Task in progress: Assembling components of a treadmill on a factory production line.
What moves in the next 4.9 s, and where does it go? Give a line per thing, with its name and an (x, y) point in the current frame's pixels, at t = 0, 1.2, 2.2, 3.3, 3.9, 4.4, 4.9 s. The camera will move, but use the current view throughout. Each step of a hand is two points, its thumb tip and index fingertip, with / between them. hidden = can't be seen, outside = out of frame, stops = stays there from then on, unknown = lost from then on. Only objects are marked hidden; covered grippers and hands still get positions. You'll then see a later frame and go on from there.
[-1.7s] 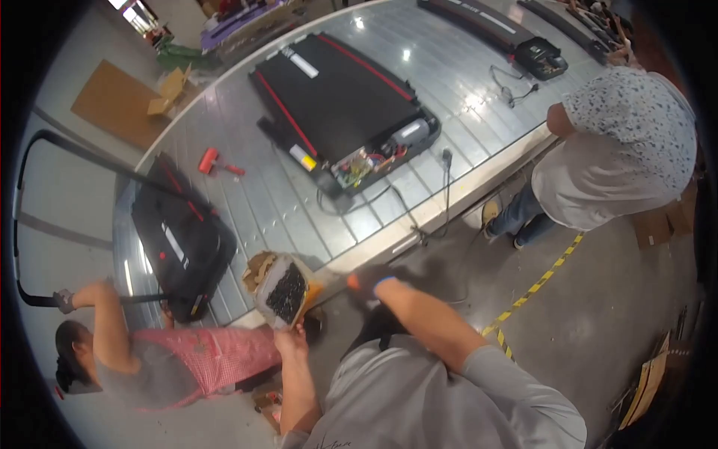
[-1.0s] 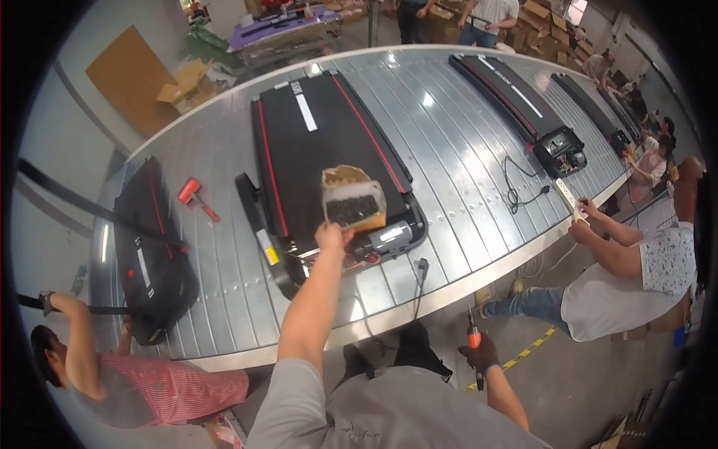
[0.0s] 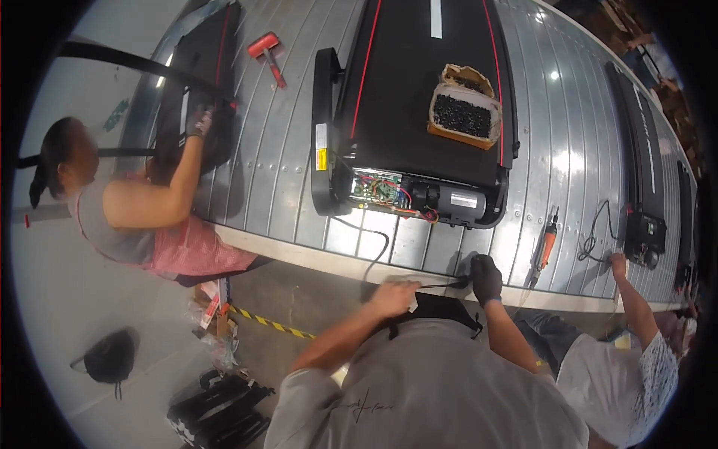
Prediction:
black treadmill base with red stripes: (426, 95) (443, 114) (478, 134) stops
black plastic motor cover: (325, 132) (325, 132) (325, 132) (359, 173) (436, 234) (459, 270) (466, 265)
black power cord with plug: (426, 285) (247, 235) stops
left hand: (404, 295)/(411, 284) (354, 243)/(362, 238) (451, 268)/(447, 261) (301, 249)/(320, 234) (296, 213)/(320, 208) (346, 283)/(330, 243) (350, 261)/(329, 236)
right hand: (474, 260)/(477, 258) (497, 242)/(497, 239) (463, 270)/(466, 264) (395, 245)/(396, 238) (433, 270)/(443, 250) (540, 317)/(532, 300) (540, 302)/(529, 291)

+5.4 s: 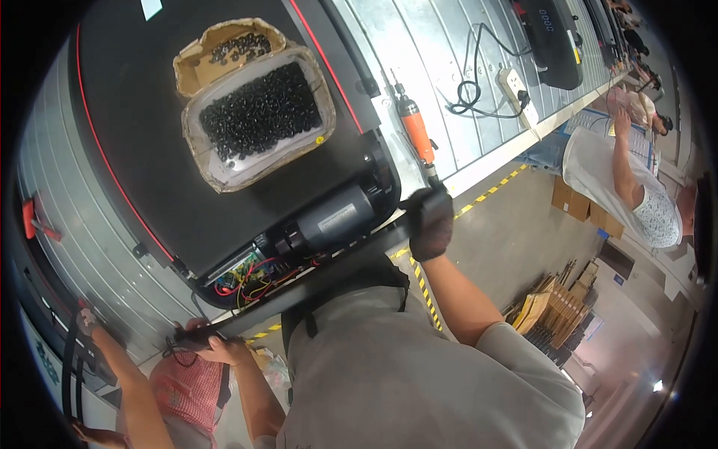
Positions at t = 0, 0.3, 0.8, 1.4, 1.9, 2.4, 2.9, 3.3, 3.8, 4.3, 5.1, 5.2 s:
orange electric screwdriver: (416, 132) (416, 132) (416, 132) (410, 122) (435, 147) (460, 192) (462, 181) (465, 165) (468, 164) (464, 158) (427, 201) (421, 210)
black plastic motor cover: (314, 281) (289, 240) (290, 239) (272, 237) (322, 178) (394, 108) stops
left hand: (211, 337)/(179, 322) (183, 268)/(178, 276) (185, 266)/(176, 274) (170, 269)/(165, 263) (220, 225)/(219, 224) (320, 58)/(301, 60) (336, 10)/(335, 7) (325, 1)/outside (337, 6)/(327, 0) (335, 9)/(328, 6) (358, 179)/(368, 181) (352, 195)/(358, 192)
right hand: (435, 195)/(423, 194) (365, 167)/(389, 153) (355, 162)/(375, 142) (409, 136)/(421, 123) (425, 162)/(456, 139) (467, 209)/(462, 196) (471, 196)/(469, 187) (478, 183)/(472, 170) (481, 184)/(474, 171) (479, 178)/(474, 158) (459, 231)/(449, 198) (448, 243)/(439, 211)

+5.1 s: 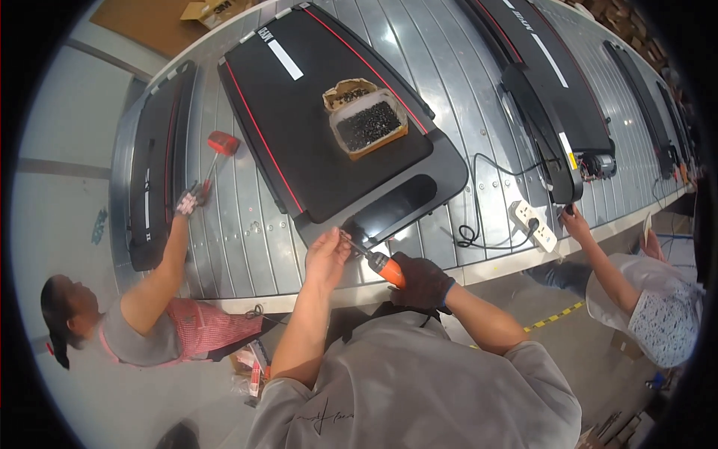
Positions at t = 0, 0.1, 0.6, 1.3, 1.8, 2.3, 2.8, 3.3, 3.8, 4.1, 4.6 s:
orange electric screwdriver: (388, 269) (382, 276) (283, 262) (274, 267) (295, 257) (301, 285) (465, 267) (424, 255) (412, 288) (405, 311) (377, 285)
left hand: (334, 228)/(341, 233) (328, 236)/(334, 238) (294, 215)/(299, 222) (307, 221)/(306, 223) (356, 229)/(358, 196) (361, 127)/(363, 125) (363, 130)/(362, 126) (384, 202)/(387, 199) (372, 240)/(375, 241) (373, 276)/(374, 274) (357, 244)/(361, 243)
right hand: (394, 292)/(398, 269) (385, 299)/(389, 276) (266, 267)/(274, 264) (271, 281)/(276, 280) (264, 298)/(266, 298) (279, 288)/(289, 286) (441, 273)/(453, 267) (422, 277)/(435, 255) (408, 310)/(419, 289) (400, 332)/(399, 318) (372, 306)/(381, 290)

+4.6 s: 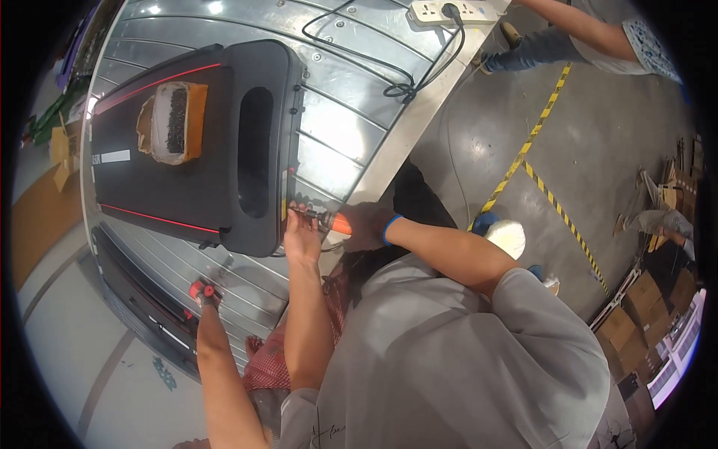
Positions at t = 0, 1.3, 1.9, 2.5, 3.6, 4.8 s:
orange electric screwdriver: (337, 222) (380, 187) (398, 141) (381, 144) (359, 112) (347, 110)
left hand: (287, 209)/(293, 202) (187, 125)/(183, 127) (175, 129)/(174, 136) (299, 139)/(311, 144) (296, 111)/(304, 106) (292, 115)/(259, 89)
right hand: (348, 246)/(348, 220) (384, 212)/(385, 182) (400, 164)/(404, 138) (398, 168)/(388, 135) (372, 129)/(366, 112) (358, 122)/(351, 108)

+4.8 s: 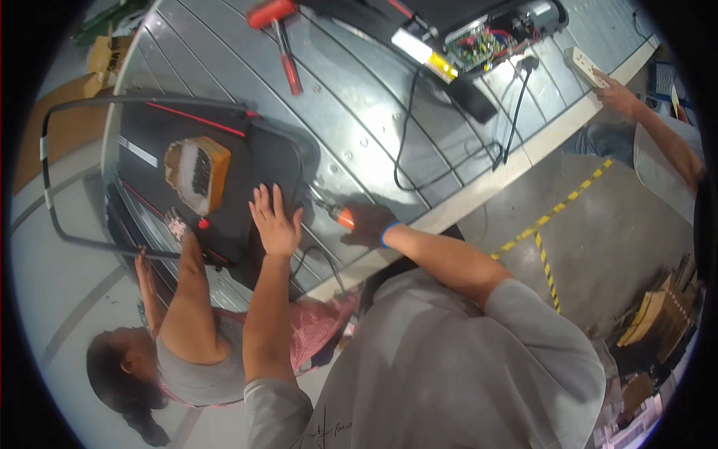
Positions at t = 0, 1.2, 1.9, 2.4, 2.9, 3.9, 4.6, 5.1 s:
orange electric screwdriver: (343, 217) (398, 149) (362, 173) (355, 166) (299, 126) (275, 117) (278, 124) (276, 124)
left hand: (299, 211)/(276, 185) (229, 185)/(227, 185) (261, 200)/(267, 196) (291, 190)/(297, 186) (266, 170)/(273, 164) (274, 165)/(276, 158) (273, 175)/(269, 163) (242, 176)/(241, 182)
right hand: (346, 235)/(349, 212) (398, 174)/(400, 152) (378, 201)/(367, 172) (385, 187)/(366, 167) (344, 142)/(338, 134) (314, 116)/(310, 115) (299, 120)/(292, 123) (287, 123)/(289, 121)

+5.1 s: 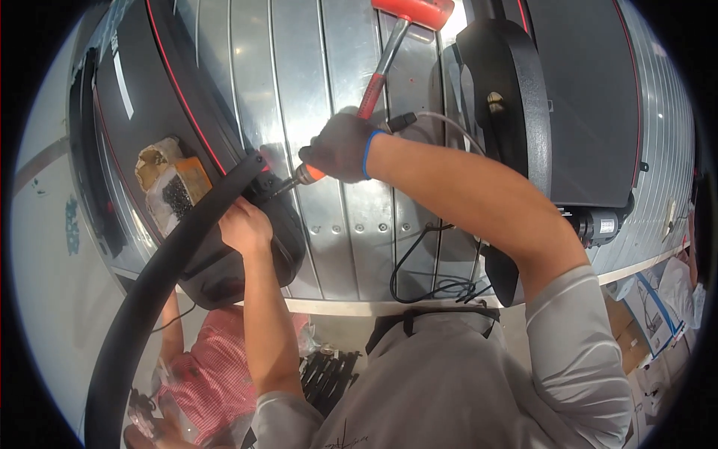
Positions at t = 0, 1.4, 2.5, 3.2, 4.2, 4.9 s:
cardboard box of black screws: (173, 185) (377, 344) (664, 202) hidden hidden hidden
orange electric screwdriver: (313, 171) (628, 291) (653, 234) (627, 165) stops
black treadmill base with red stripes: (586, 107) (586, 107) (586, 107) (536, 20) (640, 139) (653, 152)
black plastic motor cover: (507, 129) (507, 129) (507, 129) (507, 129) (601, 224) (567, 199)
left hand: (234, 193)/(228, 191) (380, 346)/(370, 346) (610, 175)/(606, 179) (474, 278)/(458, 245) (543, 295)/(544, 269) (501, 276)/(507, 254)
right hand: (322, 162)/(325, 156) (615, 303)/(624, 284) (646, 239)/(654, 235) (647, 131)/(636, 113) (669, 148)/(656, 145) (611, 281)/(618, 268)

